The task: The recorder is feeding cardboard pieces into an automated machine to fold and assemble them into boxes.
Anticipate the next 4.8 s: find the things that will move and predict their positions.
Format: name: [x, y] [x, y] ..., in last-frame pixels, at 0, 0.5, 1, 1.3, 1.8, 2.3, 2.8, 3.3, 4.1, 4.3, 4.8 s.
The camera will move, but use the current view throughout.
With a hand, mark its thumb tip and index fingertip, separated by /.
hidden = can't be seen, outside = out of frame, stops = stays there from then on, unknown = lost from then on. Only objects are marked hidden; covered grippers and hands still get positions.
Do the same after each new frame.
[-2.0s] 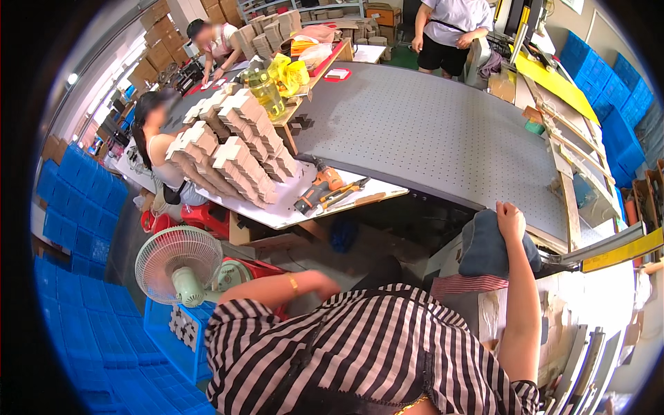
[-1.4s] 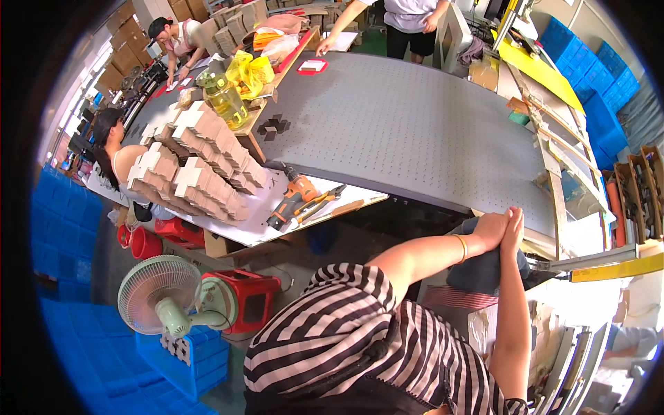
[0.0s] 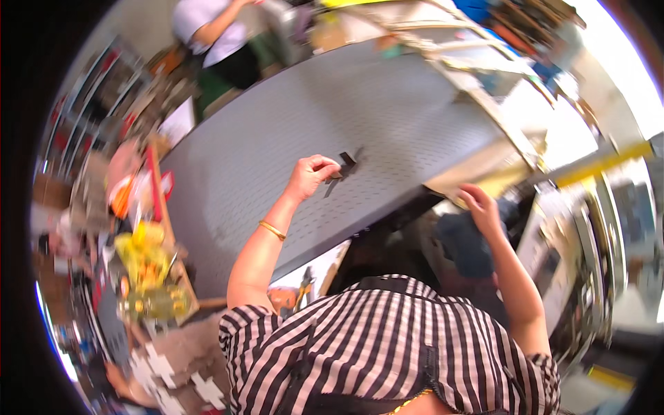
black cardboard box blank: [343, 169] [579, 316] [604, 287] [616, 253] hidden hidden hidden hidden hidden hidden hidden
black cardboard box blank: hidden hidden hidden hidden hidden [204, 279] [211, 249] [231, 243] [583, 333] [597, 313] [619, 257]
left hand: [336, 166]/[337, 166] [574, 300]/[578, 298] [607, 280]/[615, 272] [625, 257]/[637, 240] [616, 264]/[626, 251] [305, 192]/[304, 193] [216, 262]/[212, 258] [232, 240]/[230, 243] [573, 315]/[575, 314] [587, 300]/[592, 295] [626, 256]/[638, 241]
right hand: [463, 193]/[462, 188] [570, 306]/[575, 289] [608, 296]/[615, 283] [627, 266]/[634, 257] [627, 298]/[626, 288] [535, 272]/[523, 268] [436, 211]/[426, 210] [456, 249]/[450, 244] [571, 321]/[574, 308] [590, 312]/[601, 300] [629, 262]/[637, 256]

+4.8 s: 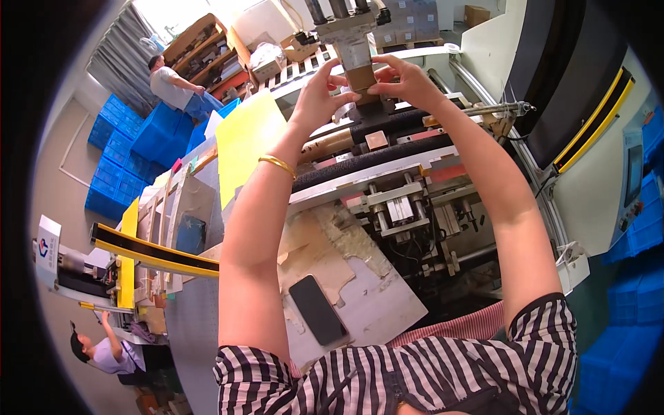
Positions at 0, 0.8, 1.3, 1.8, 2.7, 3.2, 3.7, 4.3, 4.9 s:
black cardboard box blank: [367, 104] hidden hidden hidden hidden hidden [263, 177] stops
black cardboard box blank: hidden outside outside outside [374, 309] [363, 103] hidden hidden hidden
left hand: [358, 97]/[340, 61] [240, 414]/[241, 414] outside outside [361, 293]/[362, 277] [354, 100]/[337, 66] [305, 240]/[302, 220] outside outside
right hand: [372, 86]/[369, 60] [281, 377]/[280, 378] [240, 412]/[241, 408] [255, 413]/[255, 407] [389, 282]/[382, 247] [372, 89]/[371, 63] [352, 304]/[348, 301] [256, 403]/[258, 400] outside

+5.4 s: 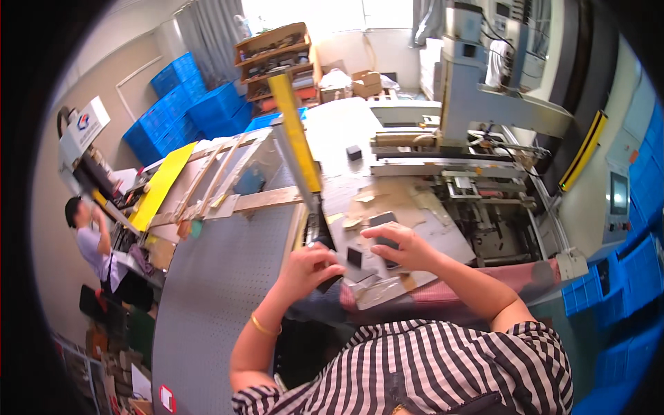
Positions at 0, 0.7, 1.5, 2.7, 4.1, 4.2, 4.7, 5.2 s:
black cardboard box blank: [358, 266] [463, 169] hidden hidden hidden hidden hidden hidden
black cardboard box blank: hidden hidden hidden outside [460, 128] [457, 120] hidden hidden
left hand: [340, 271]/[335, 265] [449, 172]/[452, 153] [402, 196]/[404, 187] outside [453, 128]/[449, 111] [452, 116]/[446, 95] [389, 186]/[390, 169] [231, 400]/[227, 401]
right hand: [375, 250]/[366, 235] [468, 169]/[468, 149] [442, 236]/[434, 235] [231, 398]/[228, 401] [468, 124]/[465, 115] [466, 113]/[466, 102] [431, 227]/[425, 228] [308, 311]/[306, 313]

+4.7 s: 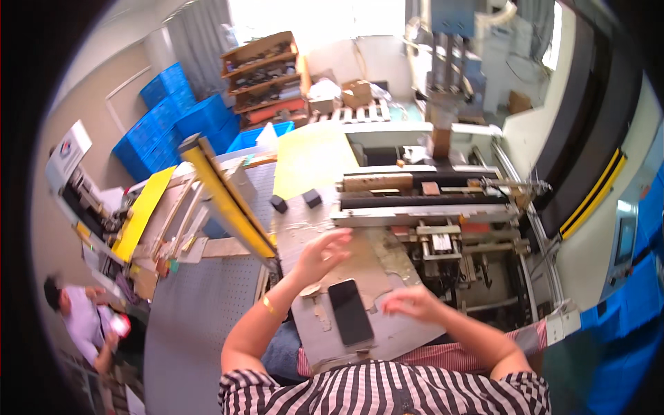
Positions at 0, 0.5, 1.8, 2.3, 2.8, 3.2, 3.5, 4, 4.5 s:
black cardboard box blank: hidden outside [327, 325] [408, 271] [442, 155] hidden hidden hidden hidden
left hand: [343, 254]/[345, 233] outside [303, 341]/[299, 332] [402, 276]/[405, 260] [430, 150]/[424, 120] [339, 271]/[343, 259] [217, 338]/[220, 336] outside outside
right hand: [390, 305]/[383, 303] [264, 381]/[264, 380] [342, 331]/[332, 314] [428, 270]/[428, 245] [443, 145]/[445, 125] [534, 237]/[508, 191] [424, 394]/[362, 323] [125, 308]/[116, 274] [125, 323]/[115, 285]

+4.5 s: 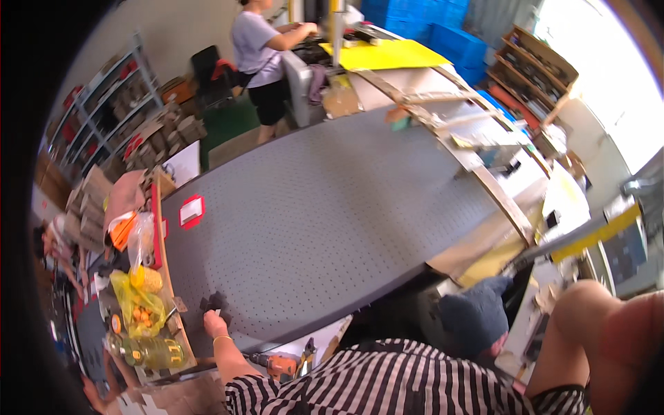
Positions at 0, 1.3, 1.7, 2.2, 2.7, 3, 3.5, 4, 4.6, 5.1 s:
black cardboard box blank: [214, 305] [613, 360] [608, 325] [613, 307] hidden hidden hidden hidden hidden hidden
black cardboard box blank: hidden hidden hidden hidden [207, 322] [207, 322] [212, 314] [518, 339] [583, 369] [610, 303]
left hand: [213, 317]/[213, 316] [590, 340]/[592, 337] [600, 314]/[604, 308] [610, 307]/[625, 284] [409, 249]/[409, 249] [234, 306]/[225, 300] [212, 316]/[211, 315] [483, 318]/[483, 312] [565, 360]/[572, 355] [612, 298]/[621, 282]
right hand: [629, 274]/[631, 236] [594, 364]/[603, 351] [601, 325]/[607, 314] [629, 320]/[630, 312] [511, 360]/[505, 356] [454, 334]/[446, 328] [406, 333]/[399, 323] [517, 344]/[522, 331] [567, 366]/[577, 354] [615, 306]/[619, 299]

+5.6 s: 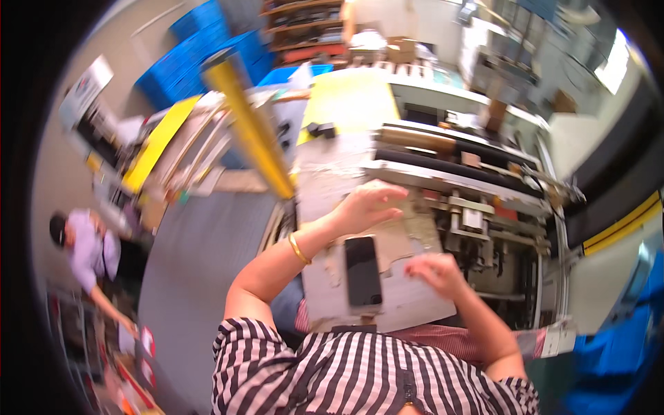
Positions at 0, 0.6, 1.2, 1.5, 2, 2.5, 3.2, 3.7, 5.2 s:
black cardboard box blank: hidden outside [201, 397] [214, 311] [413, 313] [477, 175] hidden hidden hidden
black cardboard box blank: hidden hidden hidden hidden hidden hidden hidden outside [411, 294]
left hand: [394, 214]/[401, 191] [209, 395]/[204, 396] [203, 397]/[204, 396] [210, 316]/[210, 314] [397, 308]/[401, 301] [462, 168]/[467, 144] [360, 218]/[365, 205] [206, 386]/[204, 387] [403, 307]/[407, 298]
right hand: [415, 268]/[410, 265] [241, 338]/[239, 336] [226, 356]/[222, 351] [252, 331]/[244, 321] [422, 304]/[420, 282] [487, 174]/[487, 155] [397, 294]/[392, 290] [251, 341]/[249, 337] [429, 304]/[425, 285]

